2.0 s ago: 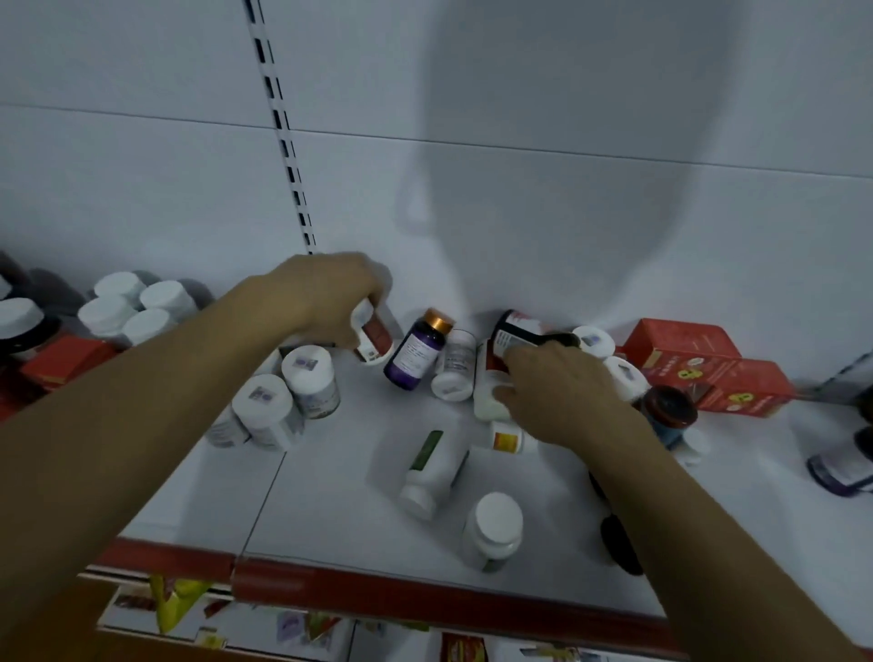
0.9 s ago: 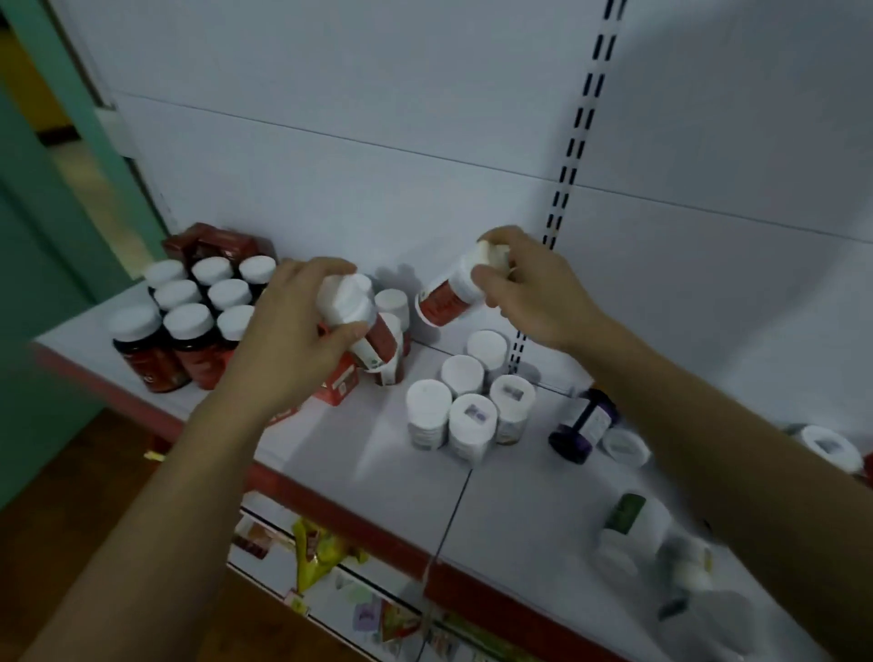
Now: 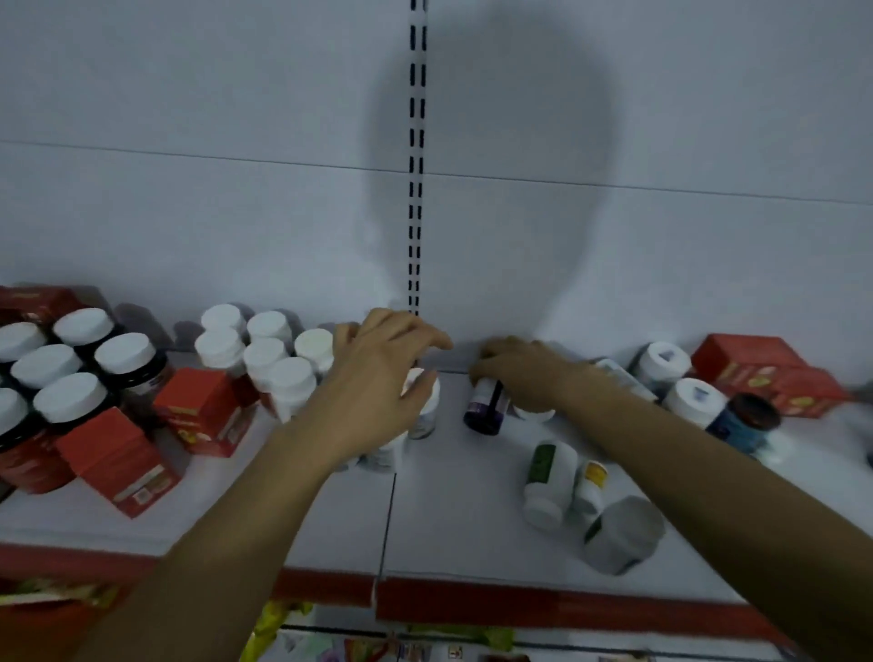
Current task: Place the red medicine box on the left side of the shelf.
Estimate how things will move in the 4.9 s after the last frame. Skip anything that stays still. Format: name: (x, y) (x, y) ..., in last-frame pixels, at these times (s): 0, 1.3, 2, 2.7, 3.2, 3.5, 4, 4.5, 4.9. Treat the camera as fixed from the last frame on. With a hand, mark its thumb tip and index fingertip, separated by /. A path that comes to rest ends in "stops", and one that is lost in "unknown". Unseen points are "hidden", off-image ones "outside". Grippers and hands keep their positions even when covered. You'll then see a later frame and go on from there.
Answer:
purple bottle with orange cap: (487, 401) (518, 401) stops
dark bottle with blue label and white cap: (743, 423) (785, 412) (865, 450) outside stops
dark bottle with blue label and white cap: hidden (756, 474) (779, 398) outside stops
dark bottle with blue label and white cap: (765, 520) (765, 520) (765, 520) (765, 520) (768, 516) (771, 483) (728, 473) stops
small white bottle with yellow-orange label: (773, 448) (773, 448) (773, 448) (773, 448) (773, 448) (774, 423) (782, 428) outside outside
small white bottle: hidden (718, 408) (718, 408) (718, 408) (718, 408) (718, 408) (718, 408) outside outside
left hand: (430, 369)/(448, 345) (747, 463)/(741, 444) (788, 420)/(807, 367) outside (792, 550)/(767, 495) (786, 504)/(771, 462) (784, 456)/(775, 395) outside outside
right hand: (506, 399)/(473, 377) (764, 423)/(790, 389) (870, 431)/(872, 414) outside (832, 458)/(842, 416) (758, 412)/(766, 410) (781, 413)/(783, 397) outside outside

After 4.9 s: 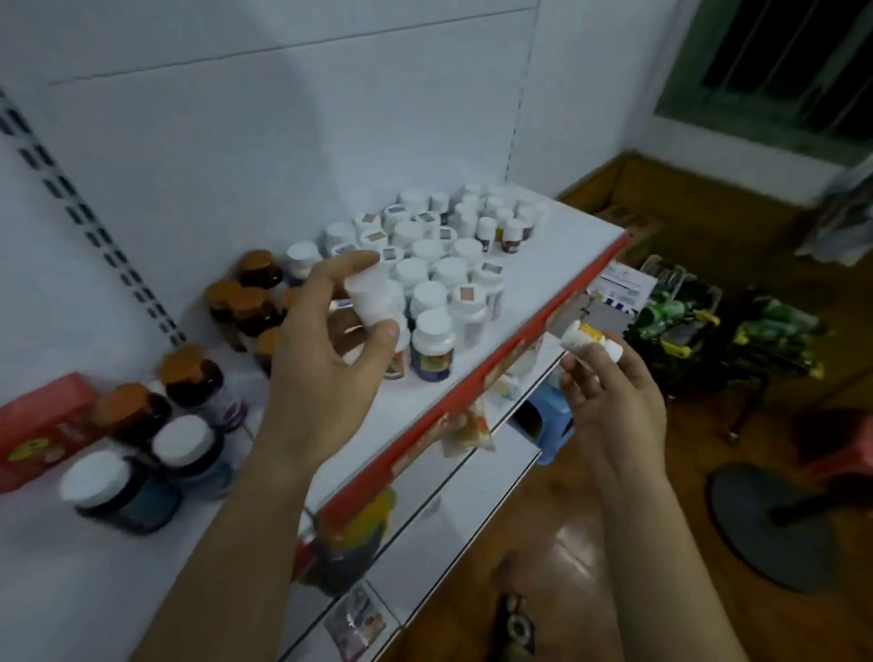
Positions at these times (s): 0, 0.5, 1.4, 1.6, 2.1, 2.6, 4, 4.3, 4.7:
small white bottle with yellow-orange label: (591, 343) (568, 224) hidden hidden hidden hidden hidden hidden hidden
small white bottle: (375, 296) (505, 246) hidden hidden hidden hidden hidden hidden hidden
left hand: (392, 325)/(379, 265) (527, 234)/(538, 221) (53, 373)/(23, 334) outside outside outside unknown
right hand: (587, 349)/(591, 339) (561, 223)/(576, 204) (379, 239)/(369, 216) (171, 356)/(145, 337) outside outside unknown

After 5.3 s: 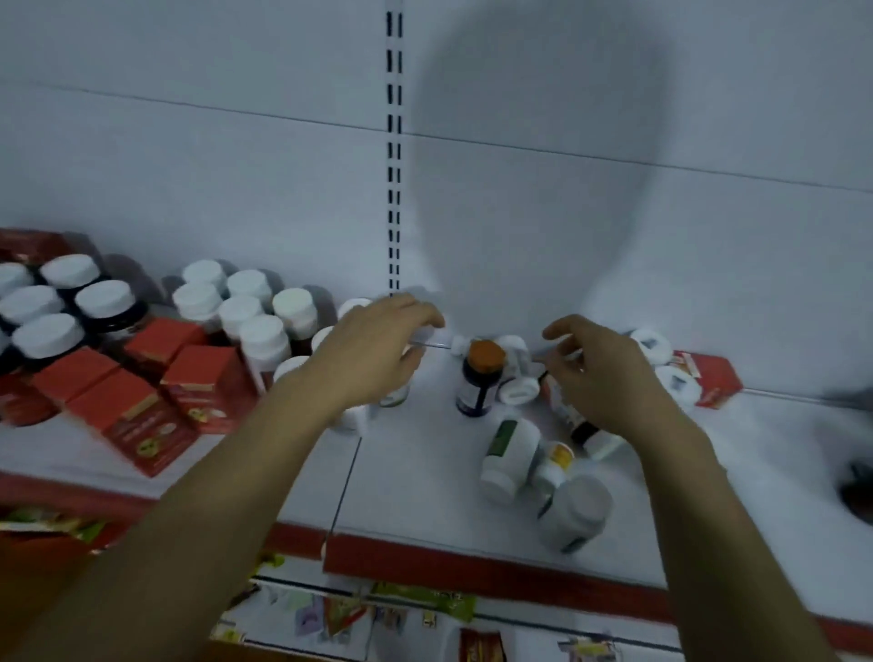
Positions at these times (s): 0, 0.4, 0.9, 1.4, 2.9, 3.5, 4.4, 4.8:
small white bottle: (461, 347) (461, 333) (460, 317) (752, 392) outside hidden hidden hidden
small white bottle with yellow label: (552, 467) (558, 465) (565, 408) outside outside hidden hidden hidden
small white bottle with dark red label: (642, 418) (642, 418) (642, 418) (642, 418) (642, 418) (642, 418) (642, 418) (621, 399)
left hand: (416, 349)/(436, 324) (472, 352)/(480, 345) (453, 308)/(457, 303) (751, 377)/(765, 370) outside outside (619, 439)/(610, 411) (636, 407)/(637, 386)
right hand: (552, 356)/(544, 337) (578, 464)/(553, 444) (578, 425)/(554, 367) outside outside outside (698, 471)/(683, 428) (723, 413)/(742, 387)

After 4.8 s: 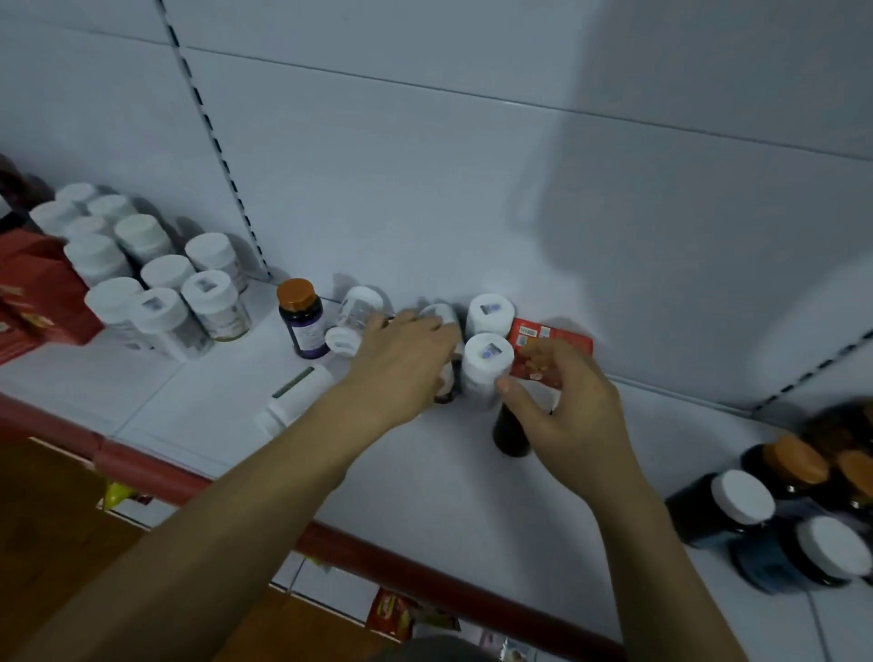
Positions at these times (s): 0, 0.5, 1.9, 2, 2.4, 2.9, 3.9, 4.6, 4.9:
dark bottle with blue label and white cap: (514, 430) (514, 430) (697, 432) (695, 442) (708, 434) stops
small white bottle with dark red label: (403, 357) (341, 315) (552, 390) (588, 397) (701, 418) outside outside outside outside
white bottle with green label: (542, 464) (542, 464) (542, 464) (542, 464) (542, 464) (542, 464) outside outside outside
left hand: (440, 370)/(444, 347) (323, 294)/(332, 304) (530, 357)/(548, 363) (568, 360)/(582, 374) (700, 396)/(694, 393) outside outside outside outside
right hand: (500, 383)/(518, 357) (469, 378)/(474, 338) (693, 408)/(683, 387) (699, 416)/(688, 396) outside outside outside outside outside

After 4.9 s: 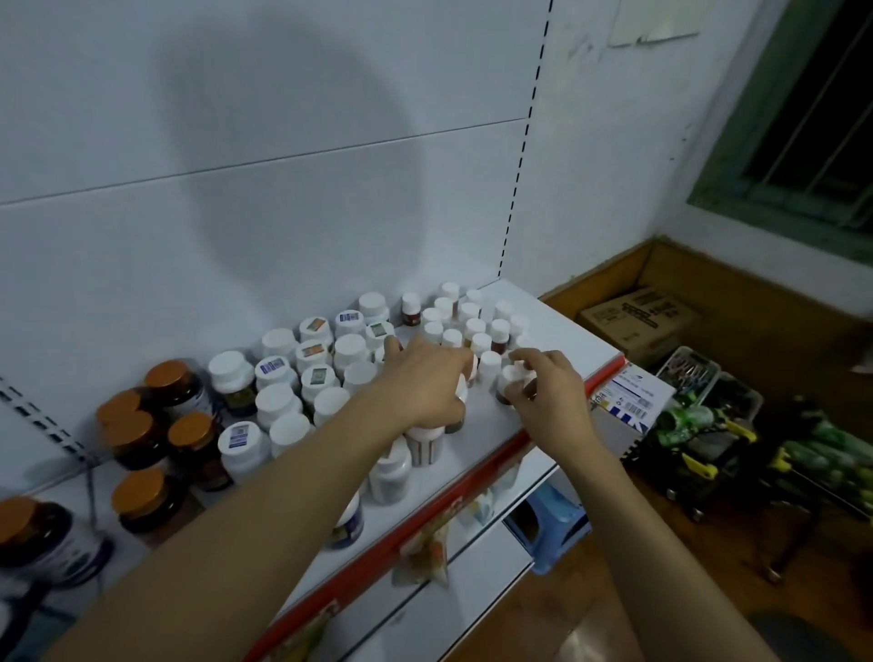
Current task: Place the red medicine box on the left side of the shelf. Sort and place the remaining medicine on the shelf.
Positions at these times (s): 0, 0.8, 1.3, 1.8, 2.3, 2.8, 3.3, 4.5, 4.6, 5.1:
left hand: (450, 401)/(464, 374) outside outside outside unknown
right hand: (509, 385)/(508, 357) outside outside outside unknown

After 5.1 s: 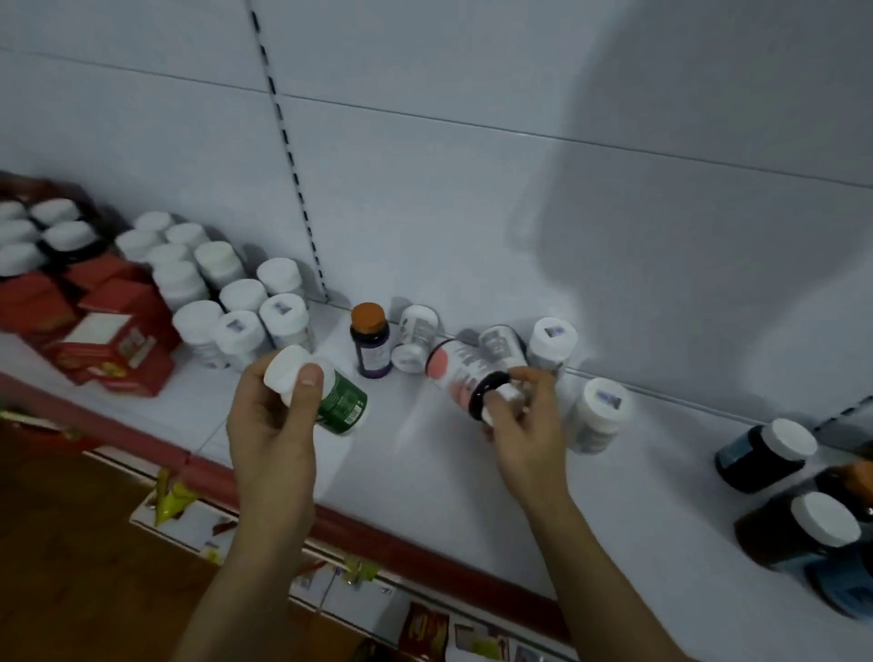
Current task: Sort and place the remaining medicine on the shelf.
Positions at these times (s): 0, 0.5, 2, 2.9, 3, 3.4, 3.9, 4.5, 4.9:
purple bottle with orange cap: (371, 340) (371, 340) (387, 360) outside outside outside hidden hidden hidden
white bottle with green label: (316, 390) outside (254, 292) (770, 503) (788, 503) outside outside hidden hidden
large black bottle with pink and white label: (473, 381) (183, 211) hidden hidden hidden hidden hidden hidden hidden
white jar with sticker on lid: (597, 415) (597, 415) (597, 415) (597, 415) (597, 415) (597, 415) (597, 415) (579, 394) (565, 379)
left hand: (309, 365)/(304, 349) outside (260, 278)/(278, 266) (796, 503)/(797, 475) (819, 501)/(817, 473) outside outside (463, 412)/(477, 372) (417, 341)/(393, 322)
right hand: (491, 392)/(506, 378) (205, 215)/(205, 199) (428, 358)/(440, 349) outside outside outside outside (567, 422)/(564, 388) (592, 344)/(580, 340)

